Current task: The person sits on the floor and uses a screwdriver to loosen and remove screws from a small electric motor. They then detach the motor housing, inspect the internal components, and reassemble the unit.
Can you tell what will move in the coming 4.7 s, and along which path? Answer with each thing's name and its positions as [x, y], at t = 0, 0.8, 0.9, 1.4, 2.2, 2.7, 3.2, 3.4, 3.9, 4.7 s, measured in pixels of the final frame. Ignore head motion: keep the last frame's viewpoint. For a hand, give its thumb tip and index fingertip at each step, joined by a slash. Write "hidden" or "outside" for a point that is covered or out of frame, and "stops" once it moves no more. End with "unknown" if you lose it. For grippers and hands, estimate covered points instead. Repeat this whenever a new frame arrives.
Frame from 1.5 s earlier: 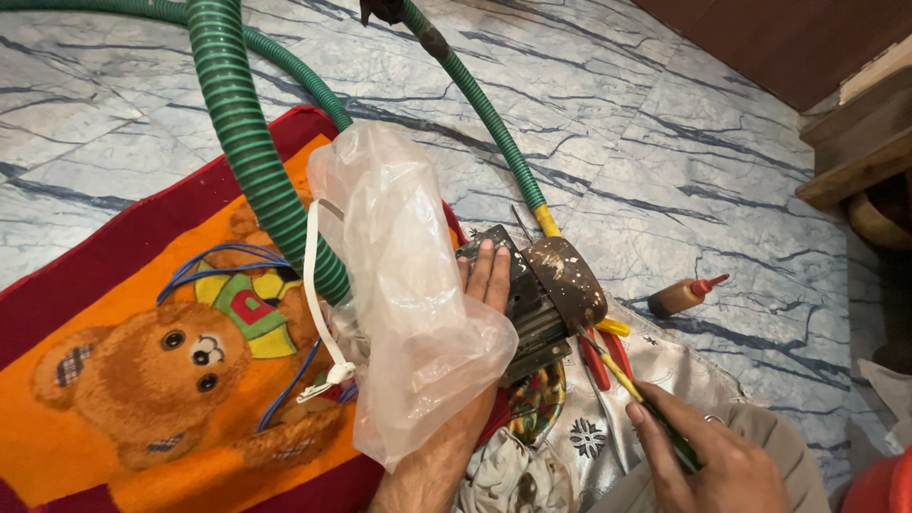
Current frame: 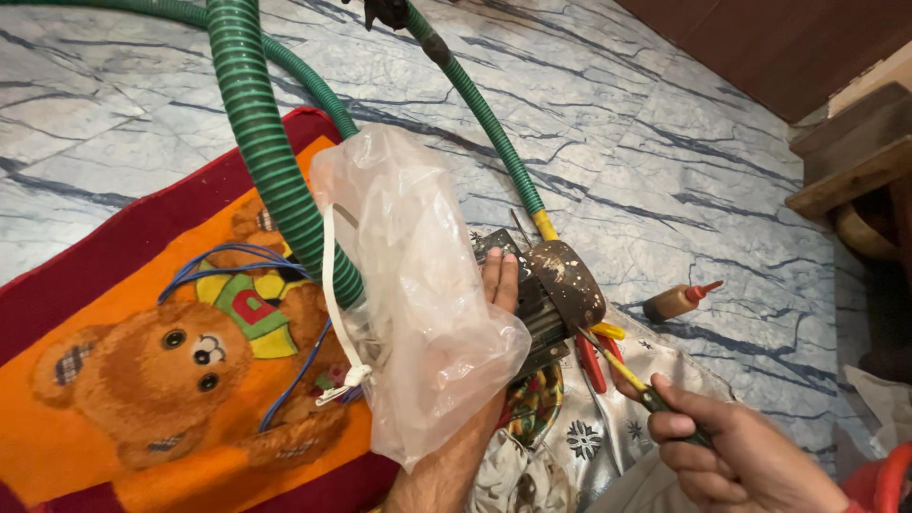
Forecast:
screwdriver with green handle and yellow shaft: [644, 390] [634, 371] [644, 375] [639, 388] [648, 387] [665, 415] [662, 401] [655, 389] [669, 399] [692, 414]
small electric motor: [536, 306] [536, 306] [536, 306] [536, 306] [536, 306] [536, 306] [536, 306] [536, 306] [559, 311] [554, 335]
left hand: [504, 316]/[496, 253] [503, 325]/[499, 257] [505, 325]/[499, 258] [499, 329]/[505, 262] [505, 331]/[508, 260] [494, 328]/[508, 263] [499, 330]/[502, 262] [496, 333]/[502, 263] [542, 326]/[534, 260] [596, 280]/[565, 259]
right hand: [663, 380]/[690, 425] [637, 380]/[643, 389] [656, 369]/[654, 392] [648, 394]/[640, 405] [669, 377]/[657, 389] [667, 426]/[661, 426] [663, 427]/[675, 390] [654, 416]/[660, 387] [661, 434]/[689, 390] [702, 450]/[704, 407]

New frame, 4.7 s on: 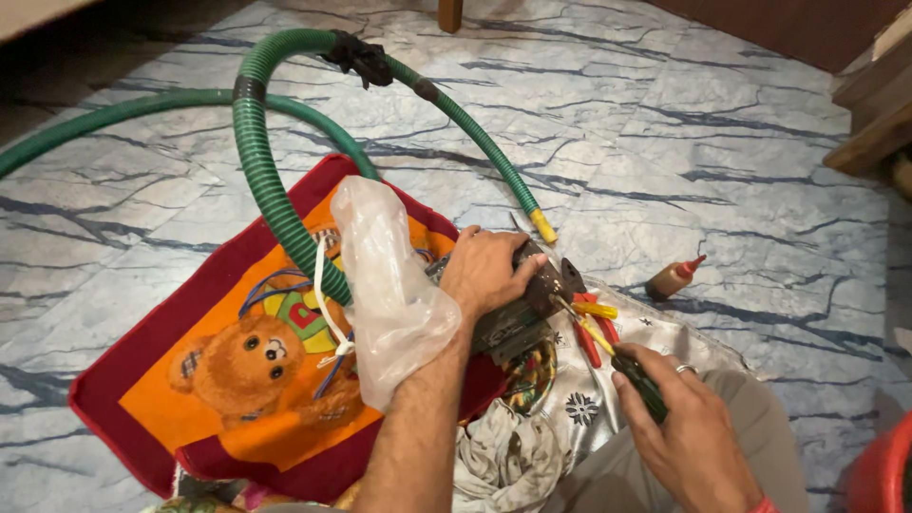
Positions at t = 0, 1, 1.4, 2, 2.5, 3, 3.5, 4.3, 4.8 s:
screwdriver with green handle and yellow shaft: [613, 353] [596, 361] [589, 358] [587, 358] [586, 356] [583, 359] [585, 360] [573, 352] [572, 350]
right hand: [619, 379]/[624, 347] [596, 385]/[604, 356] [590, 378]/[599, 353] [587, 374]/[595, 352] [585, 372]/[594, 351] [581, 377]/[590, 353] [586, 381]/[592, 354] [571, 369]/[579, 356] [574, 361]/[579, 351]

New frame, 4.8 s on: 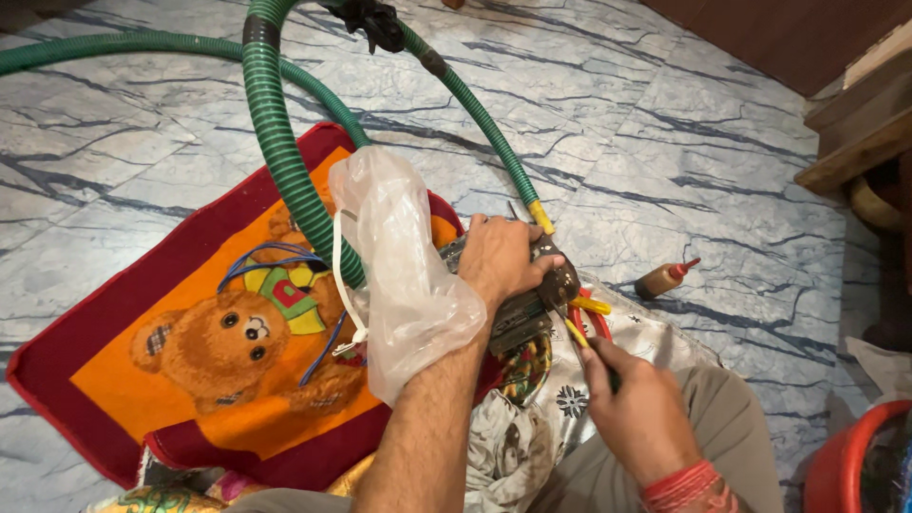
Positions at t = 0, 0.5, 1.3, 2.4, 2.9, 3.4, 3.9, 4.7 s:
small electric motor: [519, 299] [520, 300] [517, 298] [516, 297] [512, 280] stops
left hand: [563, 260]/[540, 238] [562, 262]/[539, 240] [561, 261]/[538, 240] [560, 263]/[538, 240] [577, 318]/[553, 339] [578, 324]/[579, 344] [579, 314]/[582, 339] [580, 309]/[589, 336]
right hand: [589, 356]/[591, 346] [613, 344]/[611, 359] [601, 340]/[597, 350] [612, 339]/[589, 344] [608, 349]/[601, 353] [582, 369]/[610, 355] [589, 353]/[602, 337] [595, 341]/[614, 341]

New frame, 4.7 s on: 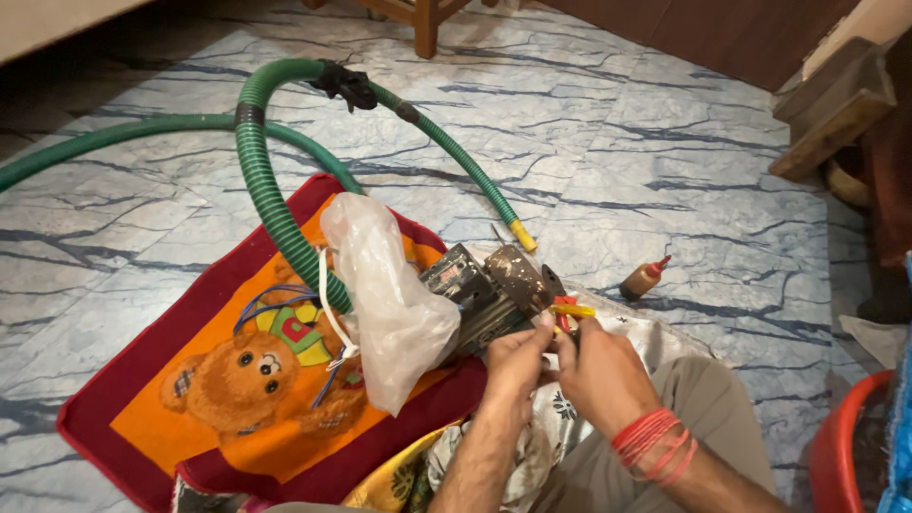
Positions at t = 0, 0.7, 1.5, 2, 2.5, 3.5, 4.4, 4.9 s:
screwdriver with green handle and yellow shaft: [557, 335] [601, 313] [575, 360] [574, 357] [572, 352] [558, 348] [570, 353] [567, 346]
left hand: [549, 313]/[562, 338] [502, 334]/[488, 252] [511, 312]/[507, 254] stops
right hand: [563, 340]/[583, 339] [578, 323]/[589, 344] [570, 373]/[578, 354] [569, 368]/[579, 350] [567, 362]/[577, 346] [554, 361]/[558, 351] [565, 357]/[573, 359] [566, 342]/[577, 352]

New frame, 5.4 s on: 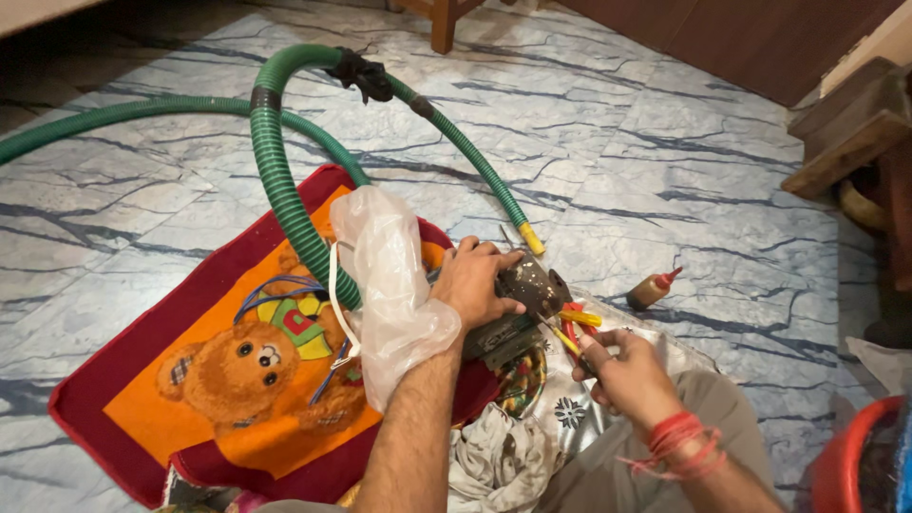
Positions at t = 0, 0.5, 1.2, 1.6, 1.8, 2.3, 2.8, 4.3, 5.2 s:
screwdriver with green handle and yellow shaft: [577, 352] [656, 330] [605, 320] [599, 321] [602, 328] stops
small electric motor: [503, 309] [502, 305] [522, 303] [518, 304] [528, 313] [498, 299] stops
translucent plastic bag: [388, 292] [388, 292] [388, 292] [388, 292] [388, 292] [388, 292] [388, 292] [388, 292] [409, 291]
left hand: [520, 312]/[518, 254] [517, 309]/[515, 248] [531, 312]/[521, 237] [529, 314]/[513, 239] [541, 319]/[519, 239] [421, 440]/[426, 429] [335, 464]/[315, 419] [331, 436]/[313, 406] [442, 394]/[427, 405]
right hand: [587, 342]/[585, 348] [673, 322]/[645, 344] [608, 328]/[611, 313] [601, 329]/[617, 312] [614, 324]/[635, 299] [525, 381]/[523, 369] outside/[422, 490] [510, 421]/[491, 400] [510, 392]/[491, 380]

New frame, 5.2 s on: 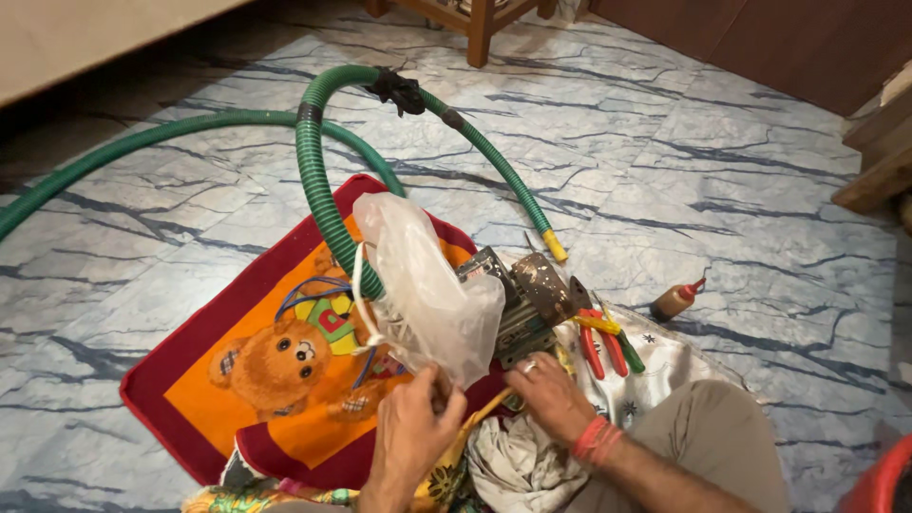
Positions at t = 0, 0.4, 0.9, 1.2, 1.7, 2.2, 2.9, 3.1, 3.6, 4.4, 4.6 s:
long thin yellow-handled tool: [492, 406] [521, 411] [593, 390] [581, 404] [589, 403] [597, 309] [589, 392] [590, 394] [588, 386] [590, 397] [589, 397]
translucent plastic bag: [430, 291] [428, 289] [428, 289] [428, 289] [428, 289] [428, 289] [415, 291] [410, 288] [418, 287] stops
left hand: [457, 388]/[443, 398] [493, 408]/[475, 409] [507, 390]/[513, 375] [507, 387]/[515, 371] [503, 386]/[510, 382] [538, 385]/[549, 381] [475, 335]/[487, 336] [451, 326]/[462, 328] [530, 354]/[531, 355] [543, 356]/[544, 357] [565, 346]/[577, 374]
right hand: [526, 392]/[508, 380] [571, 399]/[560, 395] [648, 419]/[637, 409] [639, 433]/[629, 431] [677, 413]/[670, 413] [617, 283]/[603, 269] [591, 402]/[577, 384] [595, 412]/[583, 401] [589, 399]/[587, 391] [585, 383]/[579, 380] [589, 377]/[578, 388]

